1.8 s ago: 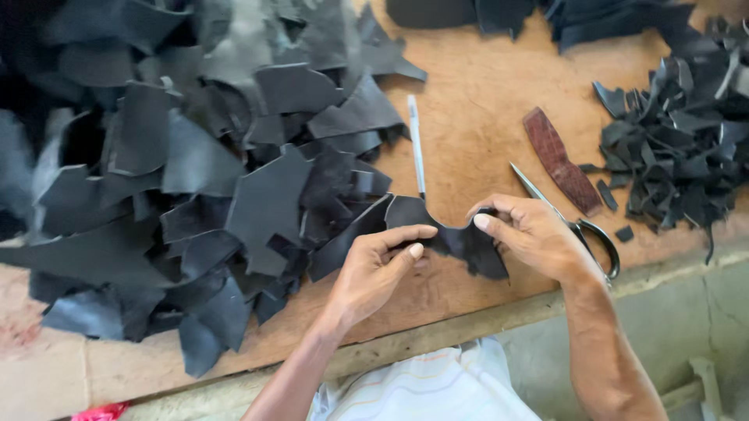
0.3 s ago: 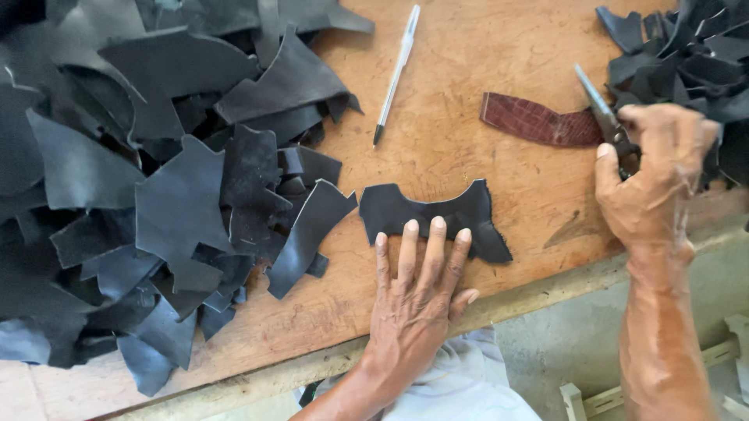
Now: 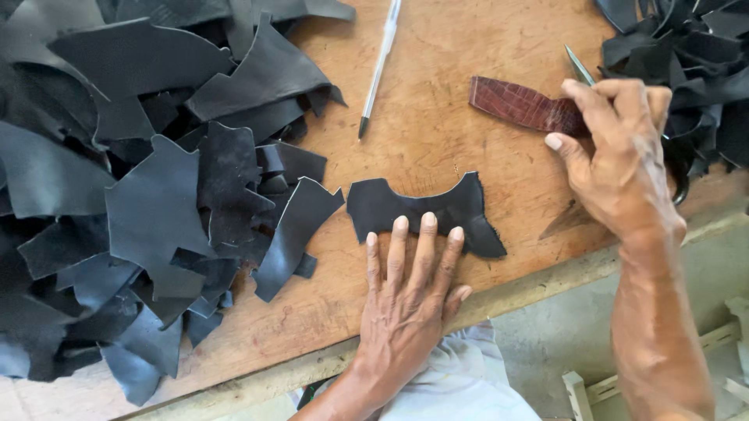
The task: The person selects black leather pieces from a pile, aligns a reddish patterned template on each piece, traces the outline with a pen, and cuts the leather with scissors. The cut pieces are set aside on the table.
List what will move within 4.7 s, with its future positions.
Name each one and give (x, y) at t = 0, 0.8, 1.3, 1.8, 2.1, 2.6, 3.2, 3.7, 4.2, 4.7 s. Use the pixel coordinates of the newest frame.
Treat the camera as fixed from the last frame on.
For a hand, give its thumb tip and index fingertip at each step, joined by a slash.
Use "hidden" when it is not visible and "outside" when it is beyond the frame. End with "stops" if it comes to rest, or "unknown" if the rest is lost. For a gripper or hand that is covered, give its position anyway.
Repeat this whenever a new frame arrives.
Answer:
reddish patterned template: (536, 110) (644, 56) (710, 73) (473, 233) (465, 228) (489, 182) (614, 233) (683, 172) (562, 216) (556, 175)
black leather piece with curved notch: (424, 210) (462, 223) (456, 200) (428, 203) (423, 201) (440, 220) (437, 220) (433, 211) (424, 216) (433, 208)
left hand: (465, 291)/(457, 234) (445, 189)/(437, 181) (427, 174)/(422, 161) (403, 245)/(393, 215) (399, 247)/(388, 201) (393, 250)/(411, 215) (472, 300)/(475, 240) (487, 275)/(507, 227) (357, 261)/(361, 257) (413, 249)/(414, 217)
right hand: (545, 143)/(563, 92) (579, 87)/(613, 71) (673, 100)/(704, 65) (495, 252)/(490, 225) (481, 235)/(491, 203) (504, 212)/(508, 189) (575, 243)/(609, 207) (630, 185)/(659, 159) (567, 228)/(557, 189) (558, 189)/(555, 171)

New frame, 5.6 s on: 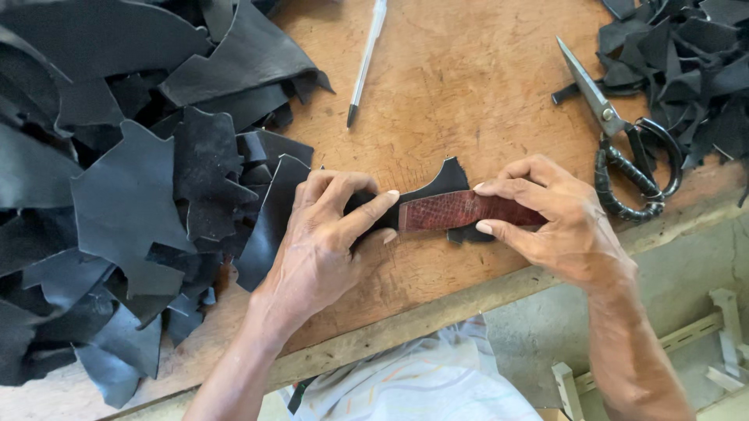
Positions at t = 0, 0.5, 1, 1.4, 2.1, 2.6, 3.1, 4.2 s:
reddish patterned template: (470, 210) (464, 208) (463, 202) (464, 206) (454, 207) (454, 207) (464, 207) (457, 210)
black leather piece with curved notch: (424, 196) (417, 194) (415, 200) (413, 198) (409, 200) (408, 199) (411, 198) (432, 192)
left hand: (387, 241)/(395, 198) (386, 245)/(388, 193) (387, 220)/(353, 133) (384, 221)/(344, 131) (380, 222)/(346, 131) (379, 224)/(355, 136) (389, 218)/(361, 138) (395, 225)/(425, 196)
right hand: (486, 230)/(486, 189) (479, 227)/(477, 183) (488, 217)/(483, 174) (482, 203)/(483, 176) (476, 201)/(480, 171) (476, 201)/(480, 172) (487, 204)/(487, 183) (469, 209)/(489, 190)

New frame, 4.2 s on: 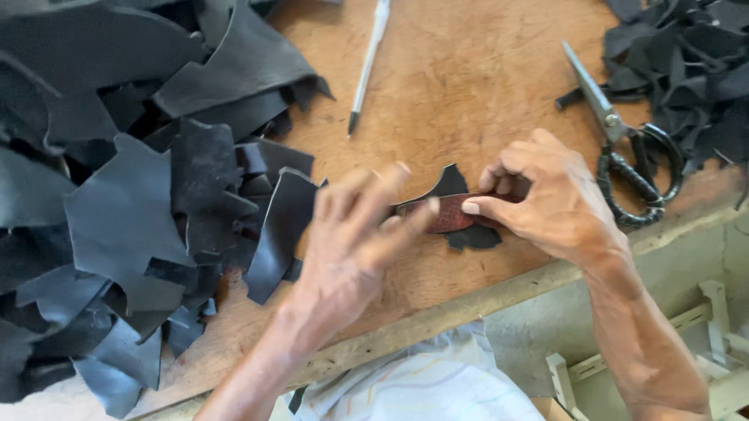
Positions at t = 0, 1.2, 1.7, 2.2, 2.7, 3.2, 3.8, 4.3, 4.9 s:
reddish patterned template: (459, 212) (474, 207) (482, 116) (406, 109) (370, 126) (329, 145) stops
black leather piece with curved notch: (435, 196) (433, 191) (440, 247) (419, 287) (225, 214) (237, 196) (229, 224) (203, 228) (178, 233)
broad black leather scrap: hidden hidden hidden (157, 25) outside outside outside (144, 125) (39, 155)
left hand: (398, 229)/(429, 201) (405, 244)/(422, 197) (396, 246)/(406, 213) (389, 277)/(371, 268) (225, 256)/(210, 206) (246, 246)/(220, 176) (210, 238)/(214, 211) (181, 282)/(212, 237) (137, 272)/(186, 250)
right hand: (470, 210)/(491, 192) (480, 215)/(500, 190) (494, 137)/(528, 115) (370, 120)/(371, 75) (10, 22)/outside outside outside (151, 21)/(119, 42) (12, 60)/outside

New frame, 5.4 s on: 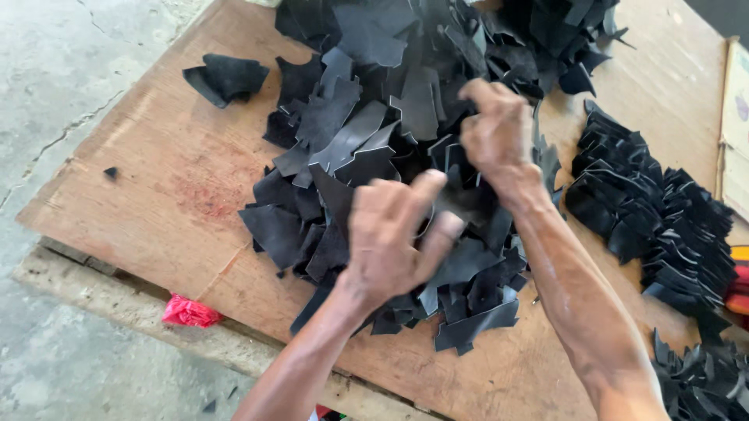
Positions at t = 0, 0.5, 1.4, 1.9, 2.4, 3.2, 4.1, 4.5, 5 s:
L-shaped black leather piece: hidden (328, 119) (416, 179) (400, 168) (399, 167) (390, 166) (403, 174) (405, 174) (397, 170)
curved black leather scrap: hidden hidden hidden hidden hidden (498, 168) (495, 189) hidden hidden
small jagged black leather piece: hidden hidden hidden hidden hidden hidden hidden (543, 195) (565, 159)
left hand: (447, 220)/(431, 178) (335, 144)/(322, 140) (395, 201)/(406, 158) (374, 196)/(379, 152) (376, 191)/(382, 149) (365, 189)/(369, 147) (387, 196)/(386, 146) (389, 197)/(388, 148) (404, 205)/(395, 161)
right hand: (472, 111)/(461, 87) (613, 91)/(581, 55) (485, 280)/(492, 263) (538, 263)/(573, 239) (483, 244)/(509, 205) (512, 174)/(505, 156) (486, 298)/(488, 251) (540, 215)/(532, 215) (576, 175)/(546, 163)

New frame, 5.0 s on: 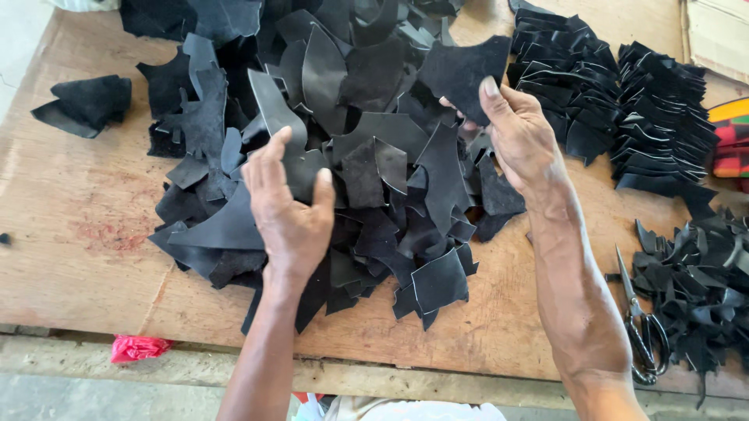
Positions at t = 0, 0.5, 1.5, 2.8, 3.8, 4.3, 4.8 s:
reddish patterned template: hidden hidden (584, 274) (598, 277) (576, 285) (589, 278) (614, 279)
L-shaped black leather piece: (290, 140) (286, 141) (308, 193) stops
small jagged black leather piece: (465, 72) (470, 135) (512, 287) (524, 289) (526, 293) (531, 300) (525, 319)
left hand: (318, 173)/(286, 132) (314, 170)/(289, 142) (481, 274)/(500, 234) (476, 287)/(488, 258) (481, 265)/(490, 254) (491, 288)/(485, 280) (499, 298)/(522, 280)
right hand: (490, 85)/(461, 82) (451, 147)/(459, 128) (562, 299)/(581, 271) (576, 310)/(601, 297) (564, 315)/(580, 289) (572, 310)/(583, 291) (583, 307)/(599, 288)

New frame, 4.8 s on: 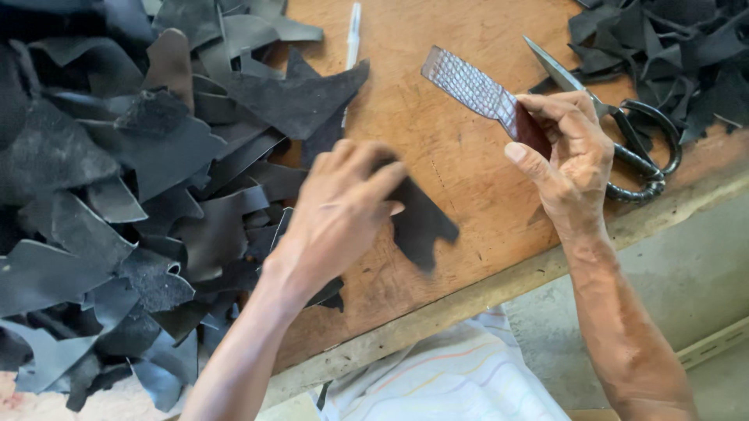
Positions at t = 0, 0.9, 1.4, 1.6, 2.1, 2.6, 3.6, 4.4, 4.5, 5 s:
reddish patterned template: (491, 102) (449, 210) (448, 214) (449, 215) (477, 194) (453, 214) (450, 215) (452, 215) (452, 214) (445, 214)
small jagged black leather piece: (419, 220) (410, 228) (404, 229) (406, 228) (409, 219) (400, 228) (401, 229) (399, 228) (397, 227) (407, 226)
left hand: (393, 205)/(404, 169) (363, 236)/(365, 197) (351, 222)/(358, 182) (351, 220)/(356, 182) (345, 211)/(357, 182) (345, 202)/(358, 179) (344, 206)/(356, 181) (350, 207)/(356, 181) (355, 206)/(357, 182) (377, 222)/(362, 186)
right hand: (506, 147)/(522, 103) (476, 241)/(478, 190) (471, 241)/(473, 194) (474, 242)/(477, 195) (506, 225)/(515, 179) (475, 242)/(481, 196) (470, 241)/(475, 194) (474, 238)/(479, 195) (473, 240)/(478, 194) (482, 258)/(485, 189)

